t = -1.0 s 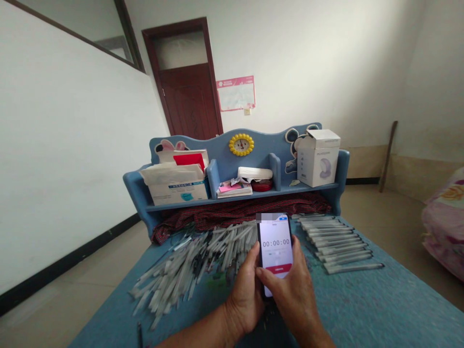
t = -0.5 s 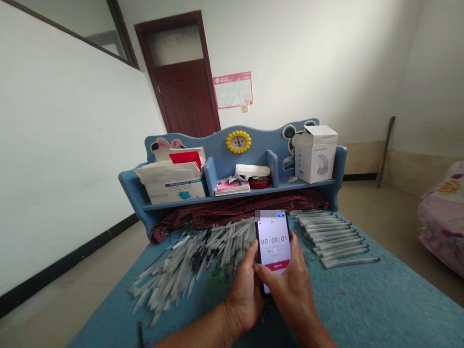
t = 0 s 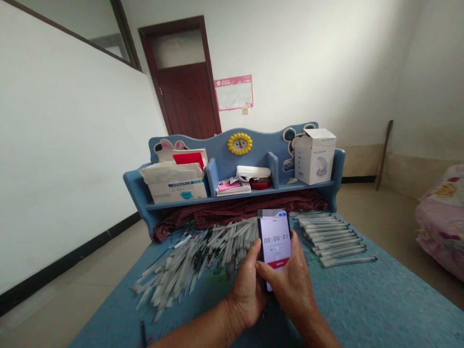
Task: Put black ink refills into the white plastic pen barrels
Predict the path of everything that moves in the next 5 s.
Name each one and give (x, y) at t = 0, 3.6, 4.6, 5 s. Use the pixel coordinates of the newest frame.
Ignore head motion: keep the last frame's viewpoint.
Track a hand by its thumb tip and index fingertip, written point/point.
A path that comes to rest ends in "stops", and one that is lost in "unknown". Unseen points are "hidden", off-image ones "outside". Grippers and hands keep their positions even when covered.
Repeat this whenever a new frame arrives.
black ink refill: (143, 333) (194, 293) (195, 281) (195, 281)
left hand: (262, 242)/(282, 242) (206, 311)/(210, 298) (239, 282)/(245, 276) (254, 280)/(260, 275)
right hand: (264, 260)/(291, 229) (280, 243)/(284, 243) (284, 263)/(290, 267) (277, 268)/(286, 273)

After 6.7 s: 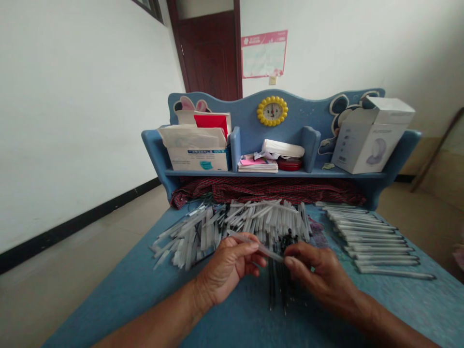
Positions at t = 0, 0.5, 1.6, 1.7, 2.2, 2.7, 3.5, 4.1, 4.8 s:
white plastic pen barrel: (257, 246) (248, 238) (247, 240) (247, 240) (247, 240) (245, 237) (242, 230) (245, 233) (249, 240)
black ink refill: hidden (300, 275) (322, 272) (312, 262) (320, 239) (322, 241) (268, 231) hidden hidden
left hand: (258, 246)/(258, 244) (252, 240)/(253, 236) (249, 242)/(251, 238) (249, 242)/(250, 239) (248, 241)/(248, 239) (244, 237)/(247, 236) (239, 231)/(242, 230) (243, 234)/(245, 232) (250, 241)/(252, 238)
right hand: (289, 261)/(286, 267) (302, 250)/(306, 258) (319, 265)/(321, 269) (309, 255)/(315, 260) (312, 244)/(314, 241) (310, 247)/(308, 246) (284, 246)/(282, 243) (298, 254)/(296, 259) (282, 256)/(283, 254)

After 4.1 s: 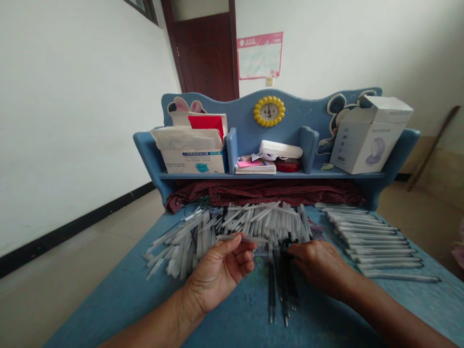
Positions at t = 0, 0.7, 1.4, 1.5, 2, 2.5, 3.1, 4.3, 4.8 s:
white plastic pen barrel: (243, 239) (247, 247) stops
small black pen end plug: (288, 251) (281, 253) (279, 259) stops
left hand: (241, 240)/(244, 238) (248, 248)/(250, 244) (252, 250)/(252, 248) stops
right hand: (299, 259)/(297, 265) (282, 264)/(283, 261) (284, 266)/(282, 273) (284, 266)/(281, 273) (284, 268)/(281, 276) (281, 267)/(278, 268) (282, 264)/(278, 270) (281, 265)/(282, 268) (279, 265)/(282, 270)

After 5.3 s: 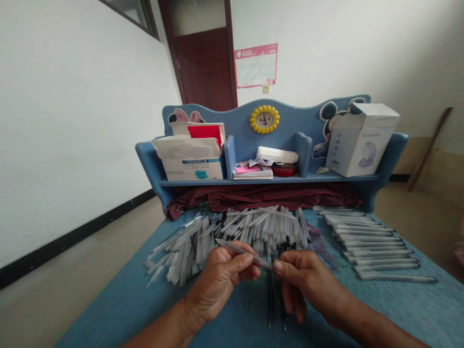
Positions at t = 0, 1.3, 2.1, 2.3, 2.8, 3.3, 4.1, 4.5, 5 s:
white plastic pen barrel: (247, 255) (245, 257) (273, 230) (272, 230) (271, 228) (273, 226) (274, 225) (273, 230) (265, 237)
left hand: (254, 257)/(254, 254) (252, 261)/(254, 259) (211, 237)/(216, 237) (217, 241)/(223, 242) (238, 233)/(245, 230) (242, 229)/(244, 224) (239, 219)/(240, 218) (236, 228)/(239, 227) (238, 230)/(240, 230)
right hand: (272, 263)/(278, 282) (275, 263)/(278, 285) (292, 243)/(296, 259) (292, 242)/(296, 260) (292, 240)/(296, 255) (293, 238)/(296, 253) (294, 235)/(297, 250) (291, 239)/(294, 249) (287, 246)/(291, 256)

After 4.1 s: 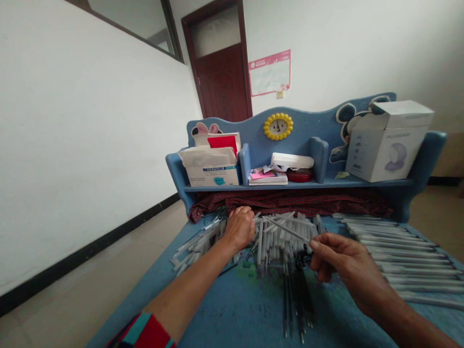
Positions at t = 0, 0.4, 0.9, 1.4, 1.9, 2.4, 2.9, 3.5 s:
white plastic pen barrel: (289, 230) (288, 235) (279, 242) (276, 247) stops
small pen tip cone: hidden (253, 228) (254, 232) (254, 235) (254, 239) (255, 240) (258, 234) (259, 233)
left hand: (254, 223)/(255, 221) (252, 231)/(254, 230) (253, 234)/(255, 233) (254, 233)/(255, 236) (255, 236)/(254, 239) (256, 236)/(254, 239) (256, 229)/(257, 236) (259, 227)/(256, 234)
right hand: (310, 241)/(314, 257) (307, 245)/(311, 255) (303, 252)/(307, 263) (298, 261)/(298, 270) (299, 265)/(302, 283) (299, 267)/(301, 282) (303, 269)/(300, 266) (300, 274)/(297, 273)

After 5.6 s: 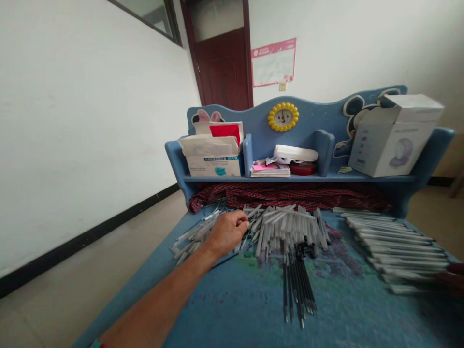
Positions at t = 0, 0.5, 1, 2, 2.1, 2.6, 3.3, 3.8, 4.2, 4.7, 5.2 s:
white plastic pen barrel: hidden hidden (253, 213) (270, 205) (269, 204) (258, 210) (255, 212) (252, 213) (255, 219) (258, 224) (259, 224)
black ink refill: hidden hidden hidden hidden hidden hidden hidden (299, 257) (304, 261) (295, 271) (287, 265)
left hand: (250, 224)/(250, 228) (249, 232)/(251, 233) (256, 230)/(255, 231) (262, 224)/(263, 220) (263, 224)/(264, 221) (264, 226)/(263, 228) (265, 229)/(262, 228) (260, 229)/(257, 226) (263, 232)/(262, 227) (264, 230)/(262, 230) (265, 231)/(264, 231)

